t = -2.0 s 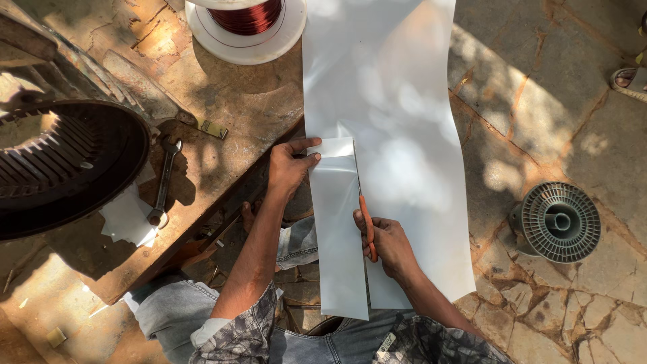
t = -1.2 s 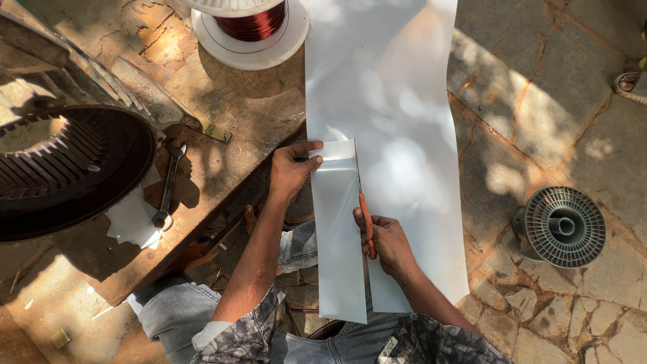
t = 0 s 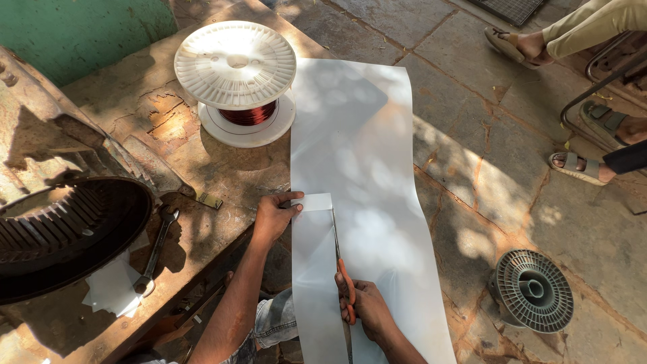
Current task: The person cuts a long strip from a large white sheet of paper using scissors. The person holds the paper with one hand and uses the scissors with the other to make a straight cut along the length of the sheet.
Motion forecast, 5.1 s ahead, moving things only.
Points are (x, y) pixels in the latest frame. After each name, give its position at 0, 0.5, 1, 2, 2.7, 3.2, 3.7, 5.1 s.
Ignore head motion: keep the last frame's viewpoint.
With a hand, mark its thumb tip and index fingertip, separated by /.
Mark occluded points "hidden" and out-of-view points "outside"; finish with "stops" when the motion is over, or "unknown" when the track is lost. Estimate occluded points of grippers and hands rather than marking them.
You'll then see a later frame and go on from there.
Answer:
orange-handled scissors: (341, 264) (341, 266) (340, 265) (335, 267) (334, 267) (334, 271) stops
left hand: (301, 208)/(301, 197) (300, 205)/(299, 193) (295, 199)/(285, 192) (292, 197)/(286, 193) (290, 196)/(283, 194) (290, 198)/(285, 199) stops
right hand: (337, 273)/(343, 297) (338, 275)/(341, 299) (335, 275)/(339, 298) (328, 278)/(334, 301) (326, 281)/(331, 301) (327, 290)/(332, 304) (330, 287)/(335, 309) (332, 286)/(331, 310)

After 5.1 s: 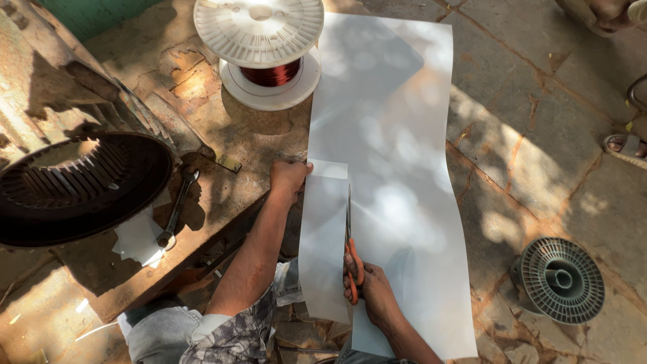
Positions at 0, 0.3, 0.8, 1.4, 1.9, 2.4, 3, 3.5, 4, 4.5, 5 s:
orange-handled scissors: (350, 244) (348, 242) (350, 243) (349, 242) (350, 236) (348, 230) (348, 229) (349, 226) (349, 222) (349, 219) (350, 215)
right hand: (347, 253)/(345, 276) (347, 254)/(344, 277) (348, 254)/(344, 277) (347, 255)/(344, 276) (346, 247)/(344, 268) (342, 239)/(346, 262) (342, 240)/(346, 263) (343, 235)/(348, 258) (343, 232)/(347, 252) (343, 228)/(348, 251) (342, 224)/(347, 247)

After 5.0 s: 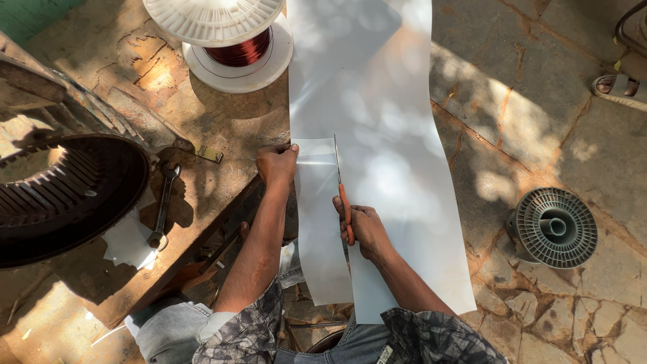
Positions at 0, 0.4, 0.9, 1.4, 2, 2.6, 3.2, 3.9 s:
small white paper template: (313, 147) (313, 146) (312, 145) (313, 116) stops
left hand: (296, 148)/(295, 152) (297, 147)/(295, 150) (296, 146)/(295, 148) (297, 117)/(297, 123) stops

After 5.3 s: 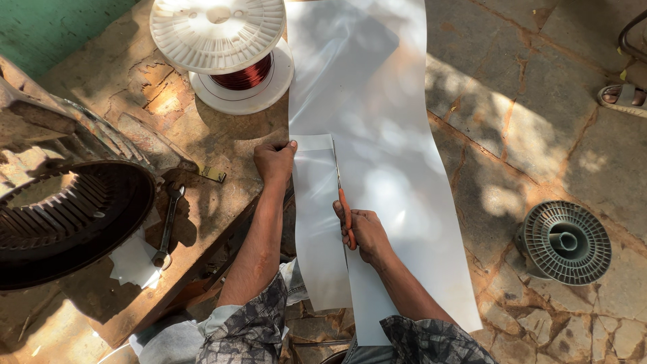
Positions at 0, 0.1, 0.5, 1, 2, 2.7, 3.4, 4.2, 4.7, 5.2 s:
orange-handled scissors: (342, 194) (341, 193) (340, 188) (340, 185) (342, 178) (342, 175) (342, 177) (340, 175) (341, 168) (341, 166)
small white paper template: (311, 143) (311, 143) (311, 141) (311, 141) (313, 120) stops
left hand: (294, 144)/(293, 146) (294, 144)/(293, 146) (295, 145)/(293, 147) (295, 144)/(294, 147) (296, 120)/(294, 120) (299, 118)/(294, 123) (297, 117)/(292, 124) (293, 119)/(284, 124) stops
right hand: (336, 204)/(346, 227) (336, 202)/(347, 225) (334, 198)/(345, 220) (334, 192)/(344, 217) (336, 185)/(343, 211) (337, 185)/(342, 207) (337, 185)/(340, 208) (335, 183)/(339, 207) (337, 174)/(344, 199) (335, 173)/(344, 197)

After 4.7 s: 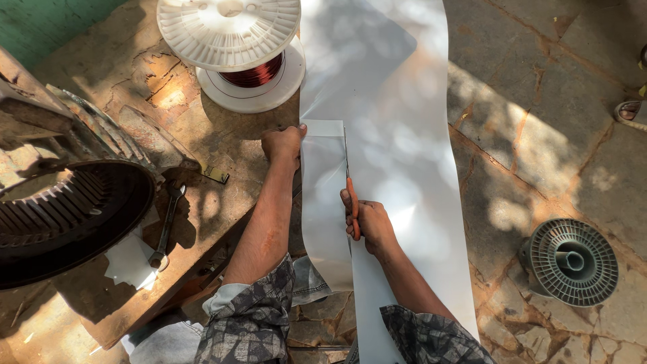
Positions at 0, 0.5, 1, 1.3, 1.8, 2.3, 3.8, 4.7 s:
orange-handled scissors: (349, 184) (349, 182) (349, 177) (349, 175) (348, 174) (349, 171) (353, 189) (358, 238)
large white paper sheet: (378, 168) (379, 168) (379, 169) (379, 169) (379, 169) (373, 169) (378, 188) (381, 201)
small white paper template: (322, 128) (322, 128) (323, 128) (323, 128) (323, 129) (323, 124) (324, 146) (333, 179)
left hand: (304, 128)/(293, 132) (303, 128)/(293, 132) (306, 129)/(294, 133) (305, 129)/(293, 134) (306, 129)/(294, 132) (304, 127)/(296, 129) (308, 145)/(305, 155) (316, 163)/(315, 163)
right hand: (344, 191)/(350, 217) (342, 189)/(350, 215) (343, 185)/(351, 211) (342, 183)/(351, 207) (342, 182)/(350, 206) (343, 176)/(350, 205) (345, 208)/(348, 216) (351, 258)/(353, 269)

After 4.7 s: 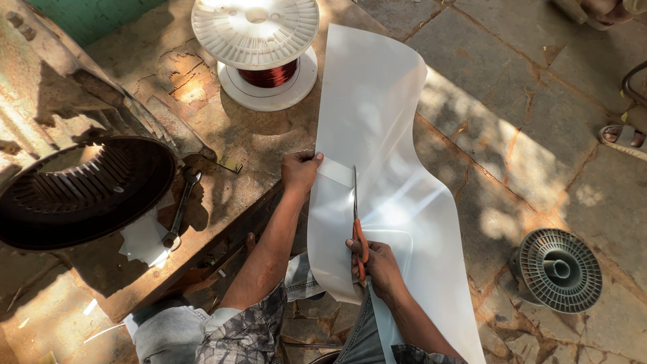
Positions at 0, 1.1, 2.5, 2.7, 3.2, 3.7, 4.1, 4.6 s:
orange-handled scissors: (357, 223) (350, 225) (350, 224) (349, 223) (347, 217) (349, 215) (348, 212) (355, 210)
large white paper sheet: (379, 192) (373, 194) (373, 196) (372, 195) (376, 192) (367, 191) (368, 188) (368, 180)
small white paper template: (336, 171) (327, 161) (323, 160) (322, 159) (323, 160) (319, 159) (320, 154) (324, 147)
left hand: (321, 155)/(320, 155) (310, 162)/(303, 159) (306, 162)/(306, 166) (305, 163)/(306, 166) (306, 165)/(305, 167) (302, 162)/(301, 164) (303, 159)/(300, 161) (303, 156)/(302, 158)
right hand: (349, 241)/(351, 252) (346, 240)/(345, 250) (345, 241)/(346, 253) (343, 238)/(345, 252) (343, 226)/(345, 246) (347, 226)/(350, 246) (345, 228)/(347, 246) (353, 227)/(351, 244)

